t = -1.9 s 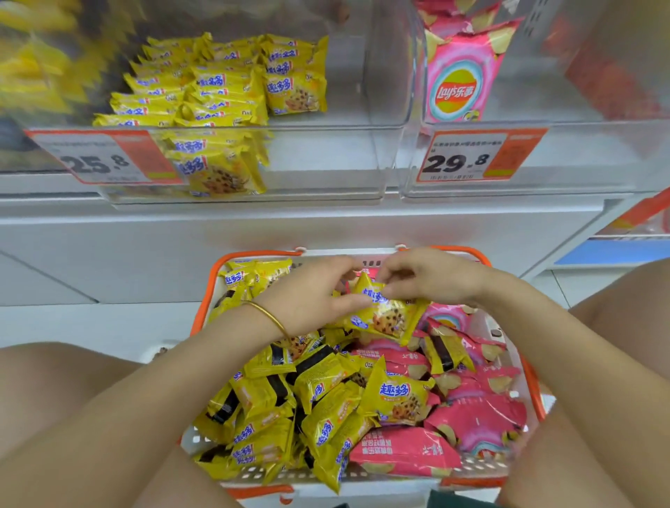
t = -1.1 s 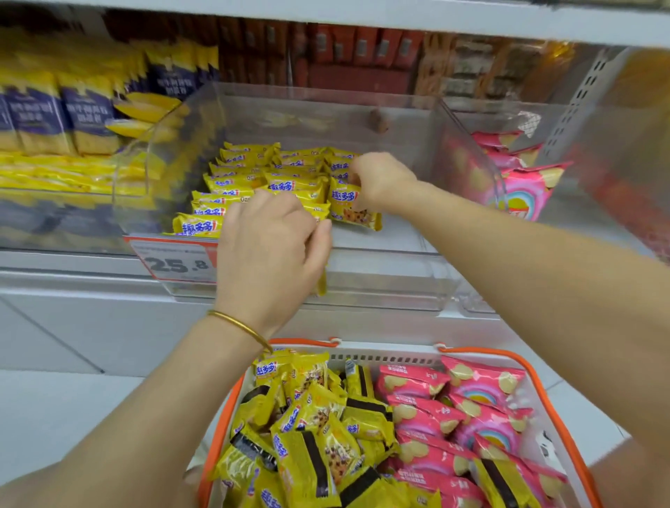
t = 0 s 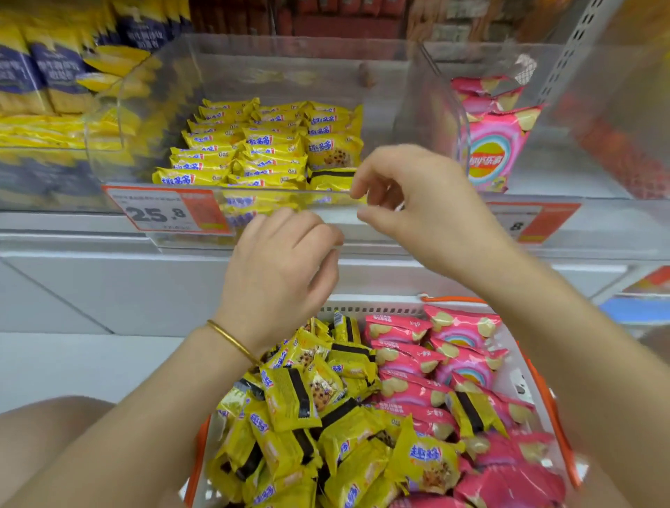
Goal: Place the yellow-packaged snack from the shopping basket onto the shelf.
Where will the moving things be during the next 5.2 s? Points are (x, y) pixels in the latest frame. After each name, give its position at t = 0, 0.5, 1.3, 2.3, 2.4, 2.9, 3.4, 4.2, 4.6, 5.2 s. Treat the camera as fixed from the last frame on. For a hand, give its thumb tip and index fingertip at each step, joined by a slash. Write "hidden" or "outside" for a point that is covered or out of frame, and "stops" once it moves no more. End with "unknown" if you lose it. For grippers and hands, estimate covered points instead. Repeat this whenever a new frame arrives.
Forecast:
yellow cookie packet: (335, 180) (346, 188) (326, 159) (327, 159) (327, 158) (329, 156) (327, 148) stops
yellow cookie packet: (353, 361) (353, 361) (353, 361) (353, 361) (353, 361) (353, 361) (346, 362) (387, 252) (338, 165) (332, 172)
left hand: (330, 242)/(329, 240) (317, 190)/(313, 183) (321, 192)/(310, 198) (320, 196)/(314, 194) (320, 195)/(313, 194) (315, 197)/(315, 183) (326, 280)/(329, 279) (357, 217)/(362, 184) (297, 185)/(295, 198) (297, 184)/(298, 184)
right hand: (365, 212)/(351, 199) (330, 187)/(339, 167) (338, 148)/(320, 137) (329, 139)/(343, 136) (331, 139)/(344, 137) (341, 130)/(353, 108) (346, 378)/(346, 344) (391, 256)/(379, 242) (331, 169)/(334, 138) (332, 151)/(335, 116)

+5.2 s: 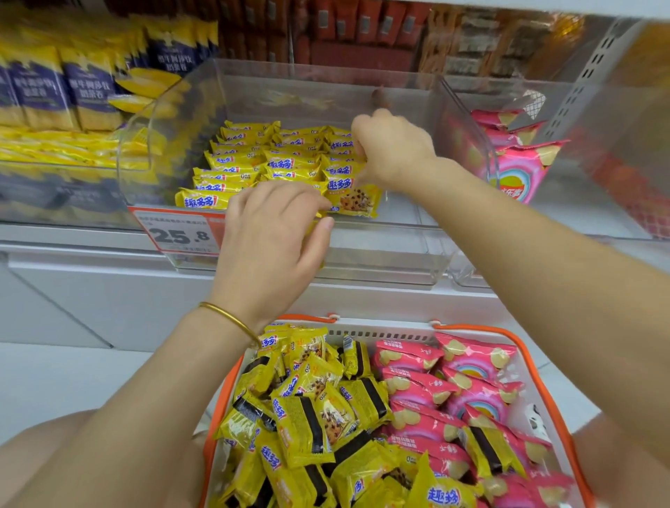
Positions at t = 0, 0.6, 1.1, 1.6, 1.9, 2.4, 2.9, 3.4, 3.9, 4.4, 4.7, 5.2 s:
yellow cookie packet: (335, 416) (336, 416) (389, 353) (398, 170) (358, 198) (352, 202) (367, 209) stops
yellow cookie packet: hidden hidden (321, 409) (321, 409) (321, 409) (321, 409) (313, 396) (385, 356) (402, 280) (353, 213) (352, 214) (362, 216)
left hand: (327, 212)/(325, 210) (353, 317)/(358, 322) (383, 366)/(374, 328) (349, 203)/(314, 150) (325, 225)/(324, 219) (319, 221)/(319, 210) (343, 303)/(330, 311) (363, 346)/(386, 320) (386, 248)/(369, 201) (328, 234)/(330, 218) (323, 234)/(331, 210) (334, 322)/(337, 321)
right hand: (354, 176)/(358, 143) (332, 414)/(363, 418) (403, 356)/(417, 344) (396, 171)/(409, 156) (364, 197)/(367, 176) (369, 178)/(370, 147) (302, 415)/(327, 376) (372, 351)/(352, 362) (398, 278)/(394, 250) (359, 204)/(355, 178) (357, 199)/(357, 169) (326, 386)/(336, 357)

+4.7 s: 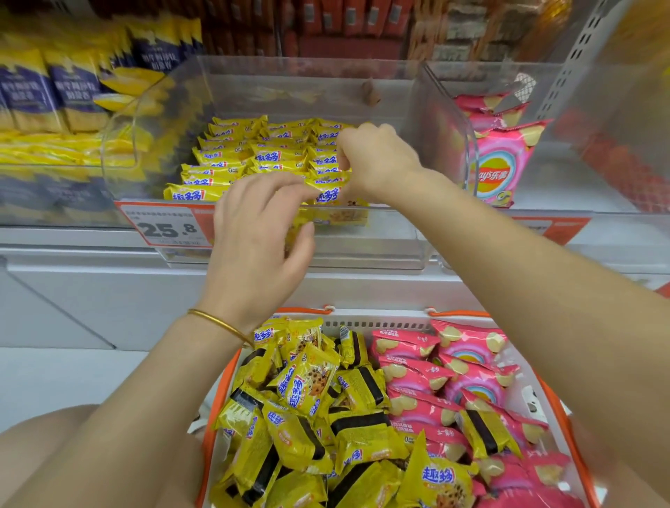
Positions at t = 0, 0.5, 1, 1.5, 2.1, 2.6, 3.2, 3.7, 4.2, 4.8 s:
yellow cookie packet: (308, 379) (308, 379) (351, 348) (364, 156) (343, 218) (348, 221) (348, 221) (348, 221) (348, 221) hidden
yellow cookie packet: (296, 437) (296, 437) (296, 437) (296, 437) (296, 437) (292, 436) (359, 351) (373, 130) (347, 231) (348, 228)
left hand: (306, 220)/(314, 196) (321, 307)/(327, 307) (350, 350)/(345, 319) (302, 163)/(299, 146) (293, 210)/(304, 208) (301, 284)/(312, 280) (353, 328)/(352, 300) (310, 197)/(299, 153) (299, 219)/(312, 202) (350, 312)/(357, 307)
right hand: (343, 187)/(342, 157) (321, 373)/(331, 346) (345, 357)/(351, 336) (359, 160)/(360, 120) (345, 203)/(349, 186) (284, 437)/(281, 398) (371, 348)/(360, 325) (367, 145)/(371, 106) (338, 238)/(344, 205) (389, 395)/(393, 383)

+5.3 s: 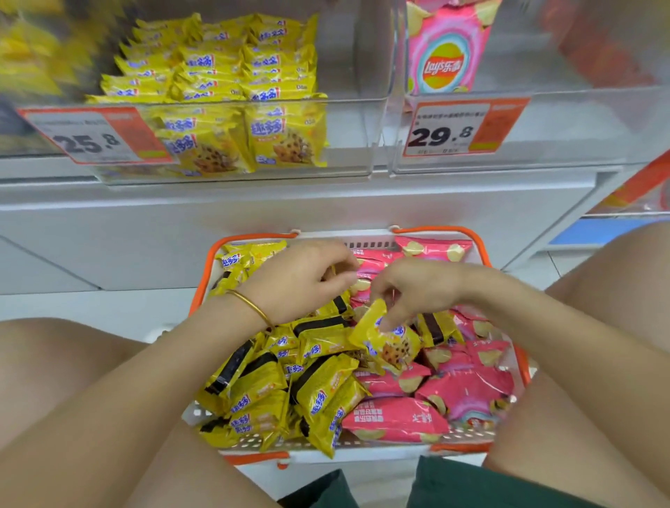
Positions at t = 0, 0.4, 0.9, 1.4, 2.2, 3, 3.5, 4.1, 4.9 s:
yellow cookie packet: (286, 134) (286, 134) (286, 131) (282, 145) (278, 99) hidden hidden hidden hidden
yellow cookie packet: (385, 339) (346, 220) (306, 6) (299, 102) (281, 142) stops
yellow cookie packet: (322, 336) (322, 336) (322, 336) (322, 336) (322, 336) (322, 336) (321, 329) (335, 261) (343, 44)
left hand: (359, 271)/(358, 269) (350, 230)/(342, 212) (272, 112)/(274, 109) (258, 110)/(244, 105) (269, 81)/(261, 125) (326, 227)/(319, 231) (331, 276)/(317, 281) (336, 229)/(332, 230) (294, 75)/(298, 69)
right hand: (375, 329)/(380, 309) (355, 244)/(347, 220) (308, 19)/outside (296, 89)/(274, 72) (302, 124)/(310, 98) (355, 236)/(344, 231) (330, 337)/(327, 314) (345, 266)/(335, 255) (329, 14)/(328, 0)

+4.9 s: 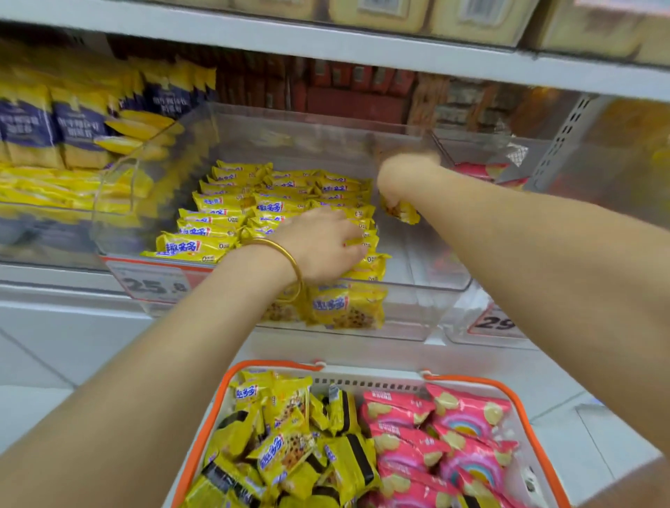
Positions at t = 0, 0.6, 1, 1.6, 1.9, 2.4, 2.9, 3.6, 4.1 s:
yellow cookie packet: (400, 208) (378, 196) (388, 199) (388, 199) (388, 199) hidden hidden hidden hidden
yellow cookie packet: hidden hidden hidden outside (412, 496) (455, 223) (401, 219) (387, 205) (387, 205)
left hand: (365, 241)/(362, 229) (368, 249)/(366, 238) (371, 222)/(364, 216) (404, 410)/(403, 403) (400, 458)/(396, 430) (387, 191)/(379, 165) (351, 254)/(347, 249) (367, 239)/(367, 227) (379, 438)/(376, 426)
right hand: (392, 187)/(388, 173) (389, 174)/(381, 162) (400, 151)/(382, 148) outside (415, 491)/(410, 463) (425, 234)/(455, 234) (390, 191)/(389, 176) (420, 161)/(396, 154) outside

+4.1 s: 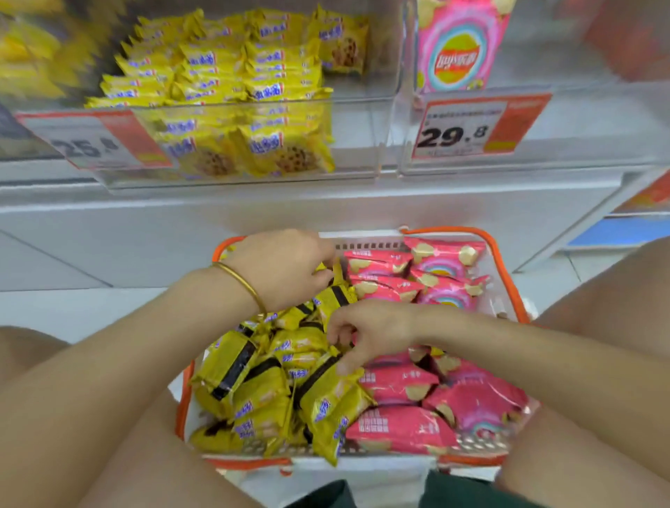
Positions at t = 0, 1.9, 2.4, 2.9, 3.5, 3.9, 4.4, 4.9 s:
yellow cookie packet: (327, 385) hidden (341, 56) (341, 56) (341, 56) hidden hidden hidden
yellow cookie packet: (335, 302) (335, 302) (335, 302) (325, 309) (344, 259) (348, 55) (352, 66) (346, 69)
left hand: (333, 267)/(336, 263) (269, 76)/(283, 91) (278, 64)/(283, 66) (314, 258)/(311, 256) (333, 259)/(331, 230) (271, 18)/outside (287, 66)/(278, 106) (287, 63)/(283, 102)

